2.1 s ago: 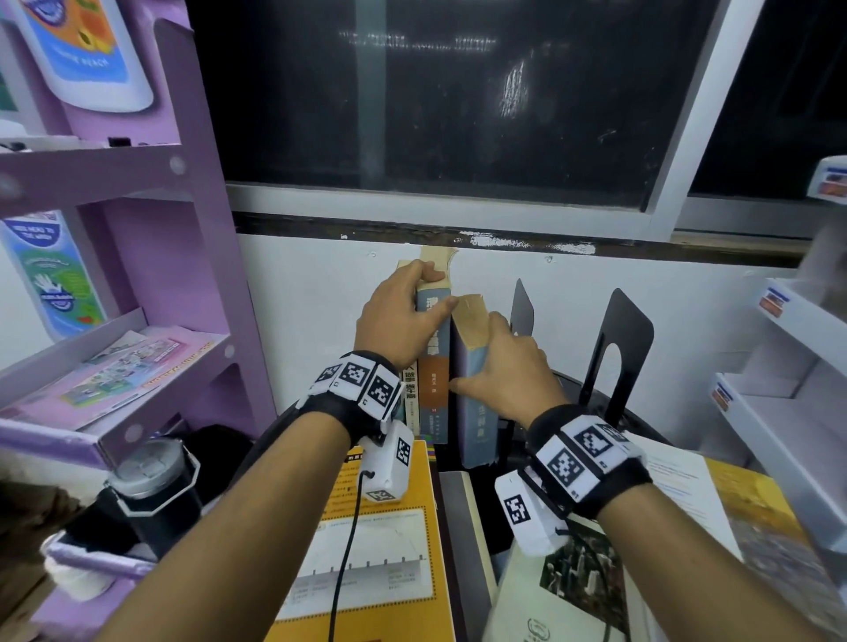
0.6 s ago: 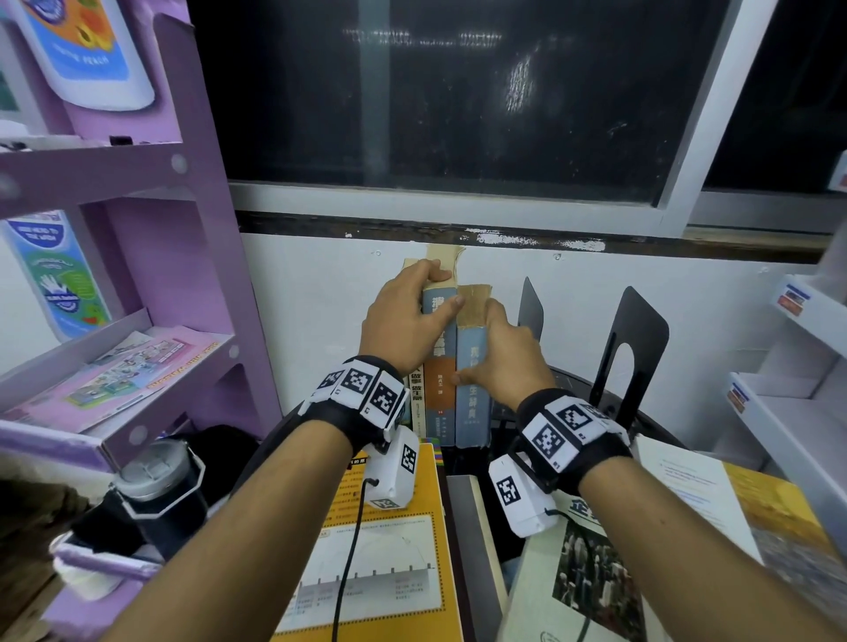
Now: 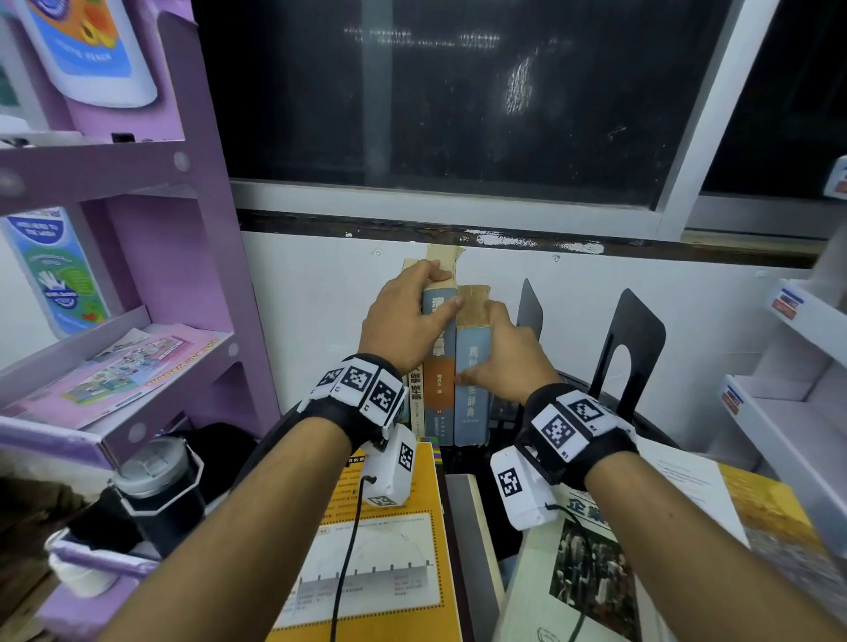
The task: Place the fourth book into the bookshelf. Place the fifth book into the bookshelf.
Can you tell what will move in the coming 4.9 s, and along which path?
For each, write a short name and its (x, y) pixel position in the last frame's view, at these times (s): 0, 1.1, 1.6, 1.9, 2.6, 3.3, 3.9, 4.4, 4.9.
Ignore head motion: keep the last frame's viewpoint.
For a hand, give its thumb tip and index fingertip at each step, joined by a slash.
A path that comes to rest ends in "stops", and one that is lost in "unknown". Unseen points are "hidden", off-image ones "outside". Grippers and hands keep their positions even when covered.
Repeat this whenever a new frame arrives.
white and yellow book with painting cover: (741, 523) (741, 523) (741, 523) (741, 523) (719, 556) (639, 442) (616, 437) (603, 441) (632, 340)
left hand: (460, 294)/(446, 278) (569, 400)/(557, 366) (716, 491)/(637, 430) (761, 552)/(684, 505) (700, 547)/(675, 460) (631, 387)/(596, 318) (600, 359)/(569, 319) (558, 331)/(551, 310) (501, 308)/(471, 268)
right hand: (453, 380)/(483, 306) (599, 427)/(598, 379) (763, 504)/(768, 447) (778, 555)/(781, 532) (784, 571)/(753, 507) (679, 467)/(787, 340) (684, 416)/(695, 349) (656, 396)/(659, 332) (702, 270)/(728, 226)

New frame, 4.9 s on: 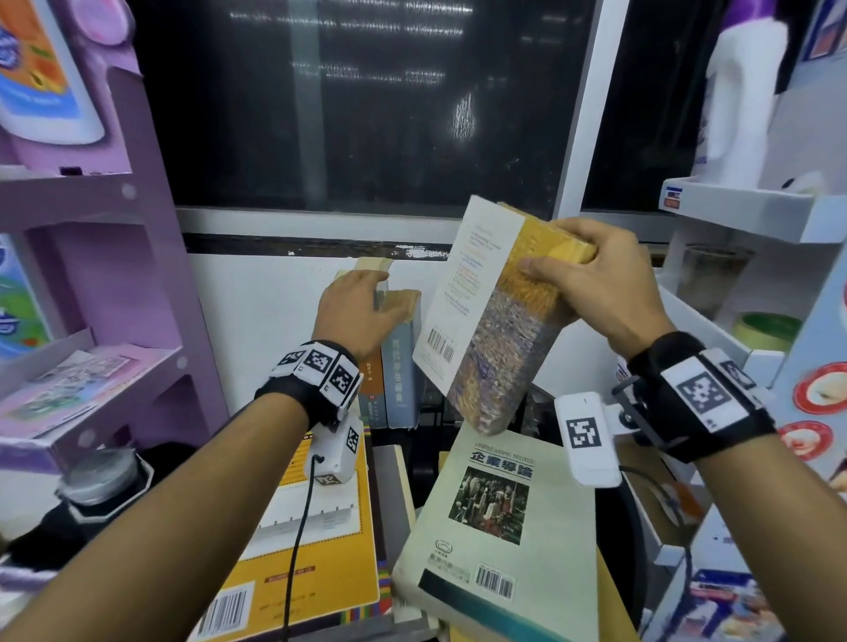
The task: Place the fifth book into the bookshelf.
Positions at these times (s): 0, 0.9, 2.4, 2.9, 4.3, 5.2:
white and yellow book with painting cover: (496, 315) (464, 260) (422, 328) (414, 337) stops
left hand: (407, 301)/(385, 272) (408, 309)/(382, 272) (405, 327)/(386, 272) (389, 335)/(363, 279) stops
right hand: (520, 258)/(538, 228) (495, 215)/(514, 202) (416, 295)/(444, 286) (405, 317)/(430, 304) (405, 355)/(436, 293) (407, 359)/(434, 291)

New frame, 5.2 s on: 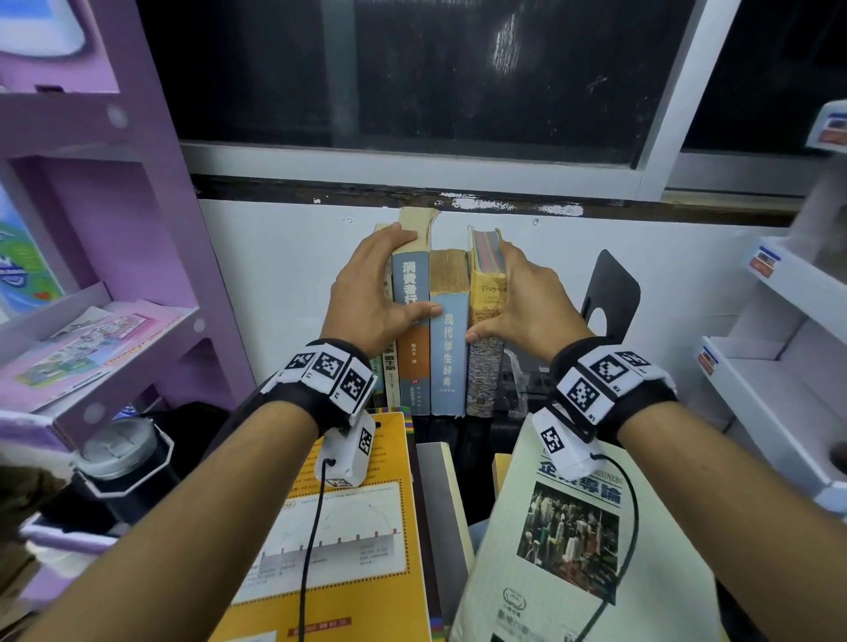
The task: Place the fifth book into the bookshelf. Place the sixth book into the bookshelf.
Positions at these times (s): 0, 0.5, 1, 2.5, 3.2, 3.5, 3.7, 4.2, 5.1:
orange book with dark spine: (337, 532) (337, 532) (337, 532) (331, 533) (346, 450) (355, 400) (363, 399) (361, 414) (503, 330)
left hand: (441, 306)/(412, 235) (424, 313)/(407, 234) (363, 352)/(353, 265) (311, 484)/(283, 440) (316, 346)/(296, 328) (304, 284)/(286, 261) (306, 290)/(284, 261) (278, 268)/(282, 259) (355, 119)/(412, 135)
right hand: (460, 341)/(495, 254) (460, 333)/(492, 258) (477, 310)/(497, 257) (369, 501)/(401, 463) (386, 374)/(437, 323) (404, 333)/(464, 250) (413, 347)/(470, 260) (406, 327)/(416, 276) (592, 180)/(580, 132)

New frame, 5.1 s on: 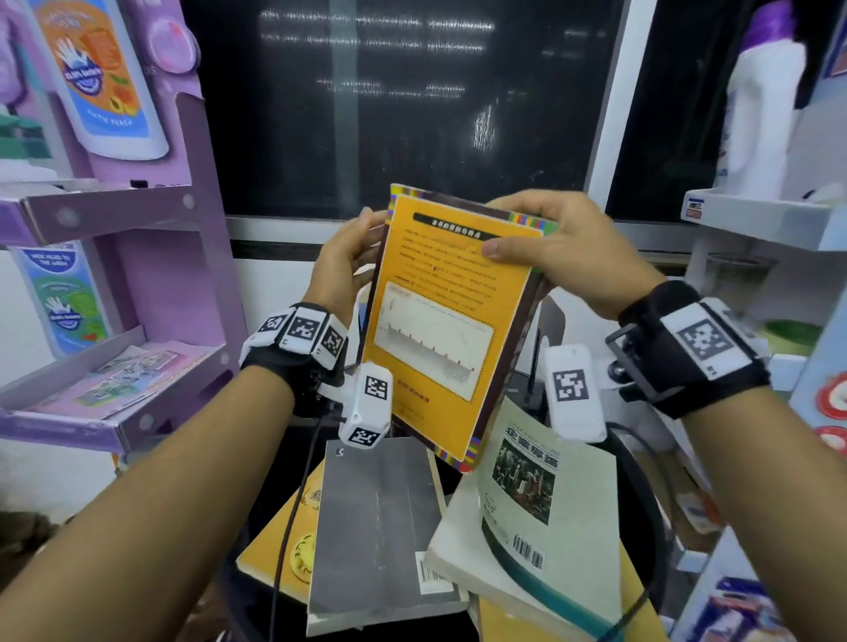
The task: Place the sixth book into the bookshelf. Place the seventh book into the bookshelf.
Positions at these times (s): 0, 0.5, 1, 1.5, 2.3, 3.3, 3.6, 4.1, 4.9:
orange book with dark spine: (450, 324) (548, 272) (562, 309) (517, 315) (485, 331) (476, 331) (478, 329) (482, 332) (495, 353)
left hand: (366, 211)/(398, 218) (448, 268)/(455, 266) (478, 307)/(463, 287) (475, 323)/(473, 284) (473, 344)/(463, 286) (473, 340)/(460, 287) (475, 340)/(462, 290) (474, 350)/(463, 293) (496, 419)/(477, 370)
right hand: (485, 243)/(480, 221) (579, 197)/(587, 181) (576, 238)/(589, 224) (524, 266)/(532, 262) (477, 283)/(490, 277) (468, 275)/(474, 273) (476, 275)/(481, 268) (479, 288)/(487, 278) (544, 394)/(552, 392)

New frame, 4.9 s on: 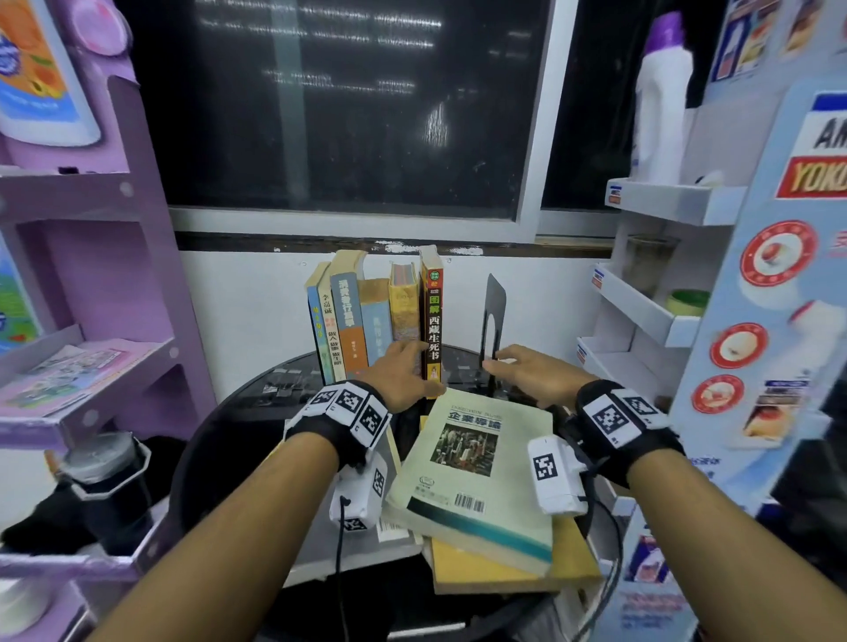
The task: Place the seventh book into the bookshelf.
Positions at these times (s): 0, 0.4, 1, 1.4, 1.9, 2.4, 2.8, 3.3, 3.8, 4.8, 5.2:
pale green book with city photo: (476, 470) (479, 469) (475, 469) (475, 465) (470, 436) (476, 372) (473, 377) (473, 378) (475, 380) (508, 356) (487, 339)
left hand: (444, 385)/(426, 344) (456, 419)/(431, 388) (454, 451)/(438, 424) (444, 453)/(442, 430) (429, 427)/(428, 365) (428, 378)/(429, 311) (450, 322)/(432, 298) (422, 297)/(430, 297) (428, 281)/(432, 287) (443, 272)/(431, 250) (444, 275)/(434, 252)
right hand: (485, 358)/(494, 359) (525, 403)/(542, 396) (511, 445)/(538, 421) (509, 447)/(532, 422) (511, 420)/(538, 364) (517, 353)/(551, 282) (513, 346)/(549, 288) (504, 313)/(512, 287) (495, 322)/(490, 294) (522, 291)/(529, 260) (499, 279)/(505, 262)

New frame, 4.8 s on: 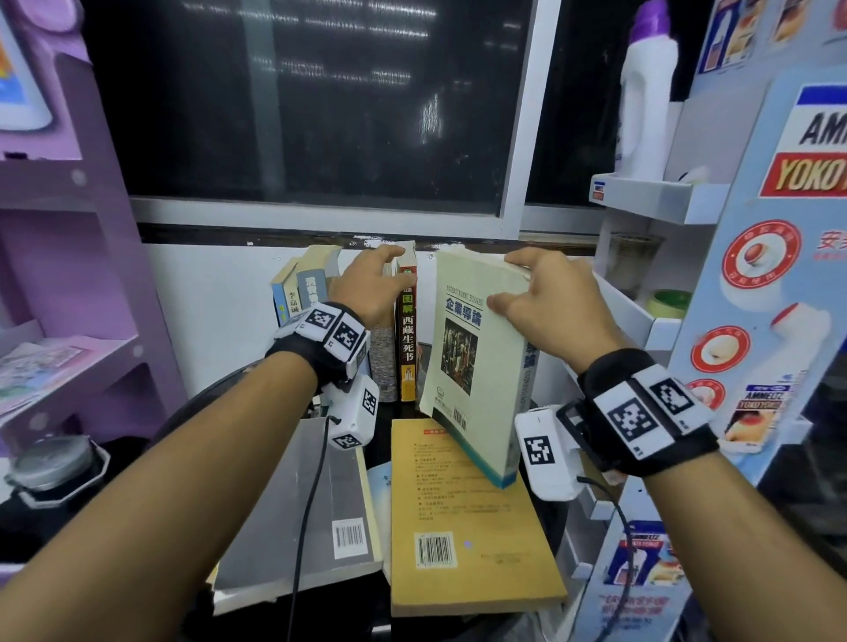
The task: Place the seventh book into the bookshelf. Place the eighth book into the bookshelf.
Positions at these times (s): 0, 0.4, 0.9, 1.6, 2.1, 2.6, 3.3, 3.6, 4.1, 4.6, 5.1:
pale green book with city photo: (476, 360) (448, 315) (426, 285) (408, 288) (402, 285) (401, 289) (397, 290) (397, 290) (396, 292) (370, 303) (370, 303)
gray book: (302, 514) (302, 514) (302, 514) (302, 514) (302, 514) (302, 514) (302, 514) (302, 514) (302, 514) (302, 514) (323, 504)
left hand: (413, 270)/(401, 246) (415, 273)/(407, 248) (417, 273)/(410, 261) (412, 276)/(414, 252) (411, 275)/(412, 250) (410, 275)/(412, 252) (411, 275)/(413, 251) (411, 279)/(411, 251) (397, 299)/(397, 263) (331, 353)/(331, 321) (286, 427)/(261, 419)
right hand: (490, 292)/(498, 259) (469, 278)/(478, 260) (451, 275)/(462, 261) (424, 276)/(435, 264) (418, 317)/(425, 256) (411, 316)/(417, 257) (410, 320)/(417, 259) (412, 319)/(421, 262) (410, 321)/(422, 264) (357, 376)/(366, 334) (297, 438)/(334, 400)

